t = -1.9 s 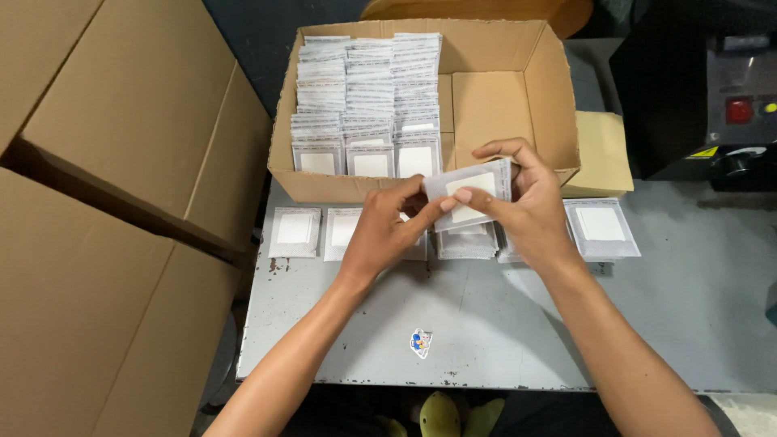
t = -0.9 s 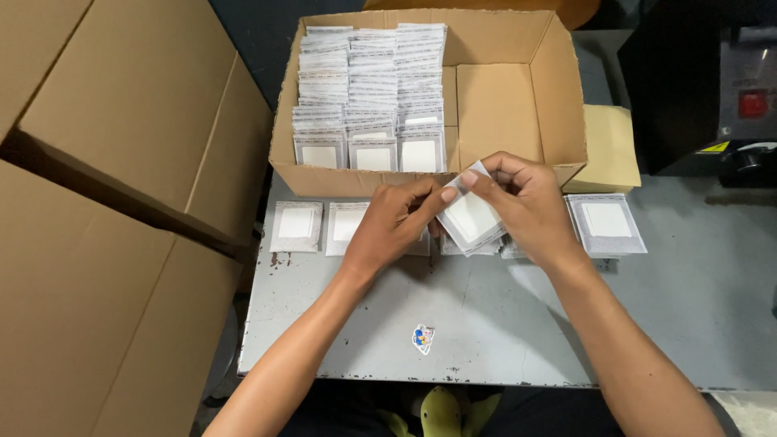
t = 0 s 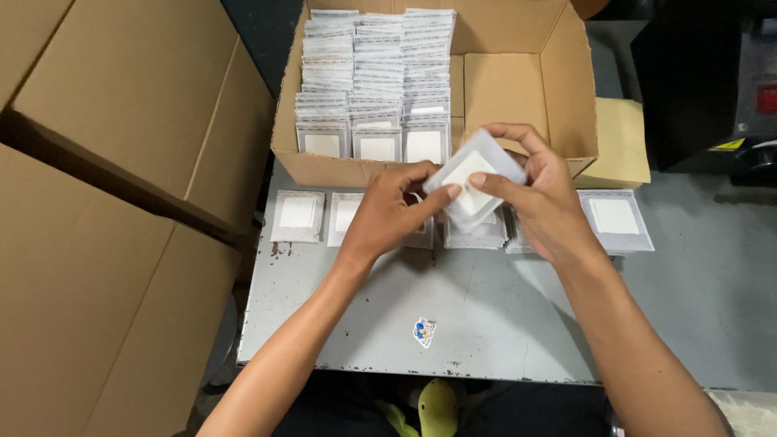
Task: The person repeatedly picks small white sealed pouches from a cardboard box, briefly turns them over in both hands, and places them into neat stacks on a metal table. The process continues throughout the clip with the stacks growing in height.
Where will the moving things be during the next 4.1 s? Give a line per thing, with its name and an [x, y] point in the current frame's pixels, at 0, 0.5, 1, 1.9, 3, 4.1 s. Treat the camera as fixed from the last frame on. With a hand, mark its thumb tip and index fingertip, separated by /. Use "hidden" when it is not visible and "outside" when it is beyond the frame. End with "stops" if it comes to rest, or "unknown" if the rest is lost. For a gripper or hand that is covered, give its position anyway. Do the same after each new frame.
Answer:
small bunch of white sealed pouches: [474, 180] [463, 175] [459, 205] [459, 192] [432, 158] [425, 168]
left hand: [457, 191]/[447, 201] [457, 188]/[444, 192] [449, 190]/[455, 176] [452, 197]/[442, 198] [444, 178]/[425, 157] [437, 168]/[418, 175]
right hand: [469, 180]/[484, 131] [459, 186]/[471, 158] [459, 217]/[469, 212] [468, 177]/[486, 133] [472, 174]/[486, 135] [453, 189]/[470, 145]

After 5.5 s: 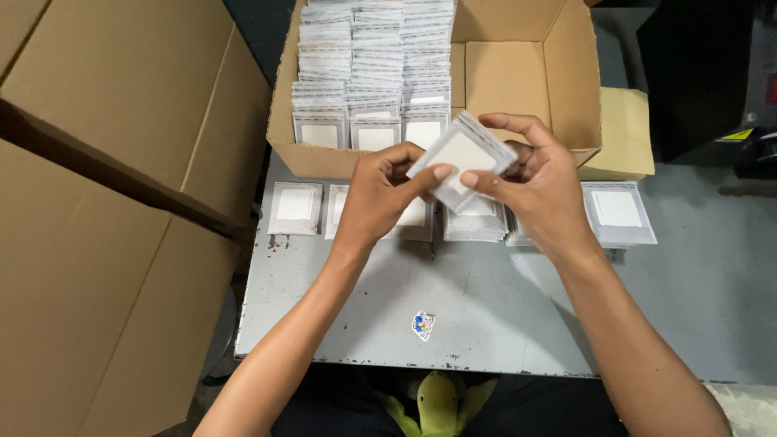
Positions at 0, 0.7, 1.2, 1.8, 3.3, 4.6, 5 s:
small bunch of white sealed pouches: [463, 160] [466, 142] [458, 140] [459, 154] [403, 209] stops
left hand: [453, 171]/[445, 170] [442, 159]/[432, 170] [438, 160]/[427, 148] [435, 154]/[431, 158] [380, 208]/[379, 199] [383, 201]/[377, 201] [383, 161]/[350, 184]
right hand: [461, 178]/[486, 117] [471, 168]/[512, 86] [468, 174]/[500, 101] [473, 161]/[472, 158] [437, 205]/[432, 194] [406, 240]/[407, 224] [454, 164]/[462, 165]

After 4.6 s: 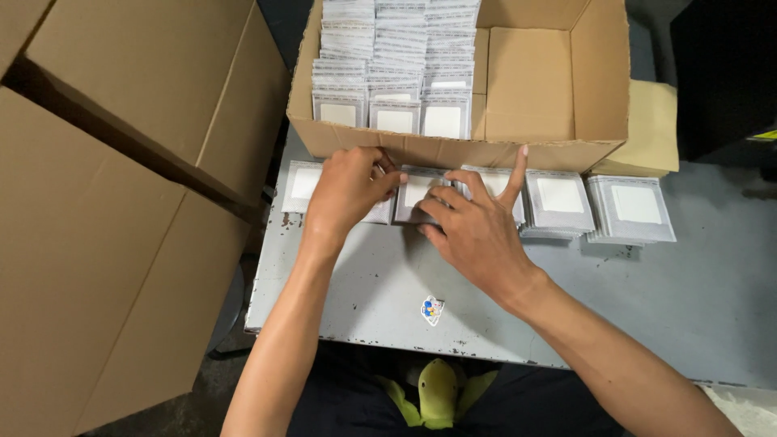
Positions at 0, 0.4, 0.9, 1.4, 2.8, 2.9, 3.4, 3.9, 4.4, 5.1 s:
small bunch of white sealed pouches: [443, 120] [443, 120] [437, 121] [452, 118] [474, 187] [473, 187] [489, 153] [487, 142] [471, 139] [513, 130]
left hand: [401, 183]/[395, 183] [408, 138]/[372, 161] [405, 141]/[387, 148] [405, 142]/[387, 147] [458, 156]/[461, 176] [454, 155]/[456, 173] [481, 164]/[463, 162] [474, 163]/[459, 153] [453, 143]/[447, 156] [481, 159]/[477, 184]
right hand: [422, 223]/[425, 207] [478, 146]/[486, 147] [453, 114]/[468, 104] [459, 126]/[478, 109] [496, 162]/[494, 159] [507, 152]/[494, 160] [476, 177]/[488, 152] [500, 161]/[511, 136] [498, 164]/[498, 146] [511, 148]/[515, 147]

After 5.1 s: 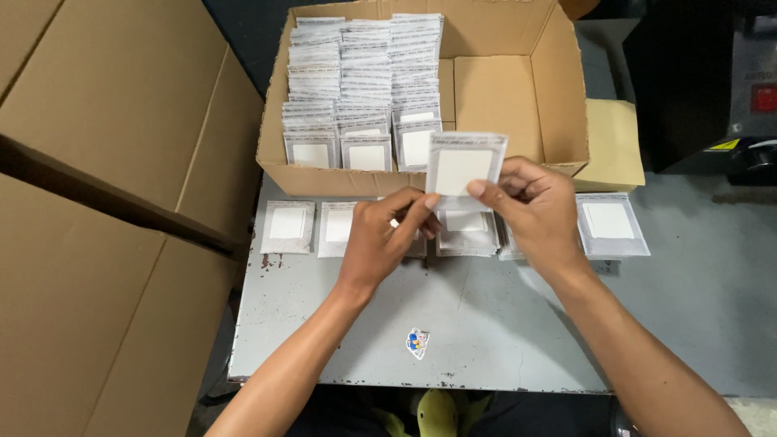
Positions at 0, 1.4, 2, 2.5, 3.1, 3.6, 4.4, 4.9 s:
small bunch of white sealed pouches: [465, 170] [459, 219] [438, 199] [446, 193] [437, 185] [440, 189] [453, 212] [436, 190]
left hand: [440, 198]/[440, 221] [445, 213]/[425, 159] [419, 192]/[391, 153] [440, 205]/[404, 149] [437, 201]/[413, 161] [440, 206]/[410, 156] [448, 222]/[425, 154] [425, 204]/[393, 143]
right hand: [469, 184]/[474, 181] [502, 172]/[474, 153] [465, 198]/[471, 175] [473, 182]/[493, 139] [463, 193]/[479, 151] [468, 186]/[482, 150] [465, 196]/[481, 150] [459, 210]/[473, 145]

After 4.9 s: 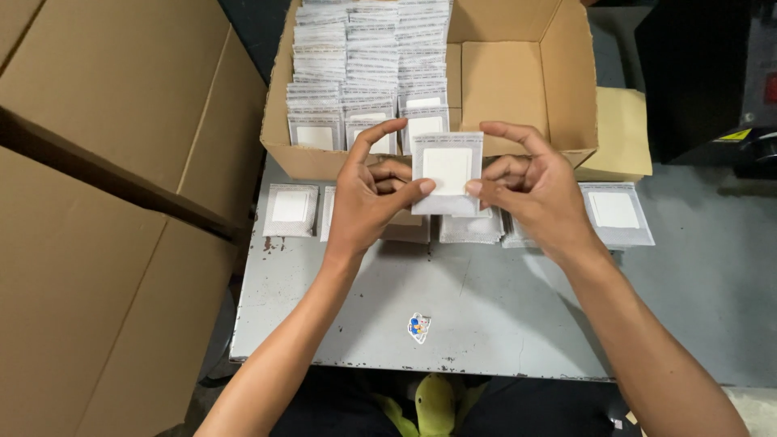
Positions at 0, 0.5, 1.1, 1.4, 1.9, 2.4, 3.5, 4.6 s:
small bunch of white sealed pouches: [446, 172] [447, 166] [437, 175] [415, 198] [396, 216] [397, 218] [404, 219] [404, 219]
left hand: [435, 186]/[402, 123] [424, 177]/[408, 132] [411, 184]/[392, 146] [393, 207]/[383, 176] [374, 223]/[375, 202] [372, 218]/[376, 204] [360, 198]/[357, 182] [354, 121]/[356, 118]
right hand: [468, 193]/[484, 127] [464, 183]/[495, 124] [461, 185]/[462, 180] [438, 208]/[432, 200] [417, 230]/[416, 217] [407, 248]/[404, 231] [420, 218]/[428, 202] [420, 153]/[441, 131]

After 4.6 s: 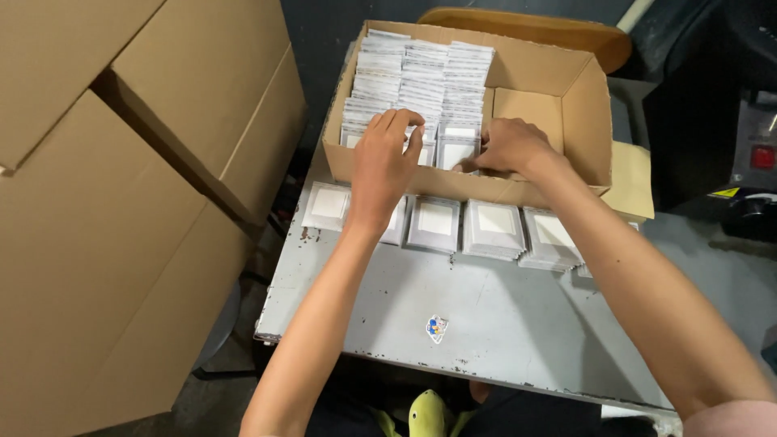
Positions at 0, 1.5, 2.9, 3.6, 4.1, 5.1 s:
small bunch of white sealed pouches: [458, 155] [511, 178] [514, 191] [543, 173] [526, 183] [530, 201]
left hand: [417, 131]/[419, 129] [495, 171]/[483, 157] [503, 172]/[500, 172] [520, 191]/[512, 207] [515, 188]/[503, 189] [527, 206]/[499, 218]
right hand: [459, 171]/[477, 156] [516, 190]/[528, 182] [515, 201]/[522, 195] [544, 175]/[553, 176] [521, 199]/[539, 168] [541, 182]/[547, 176]

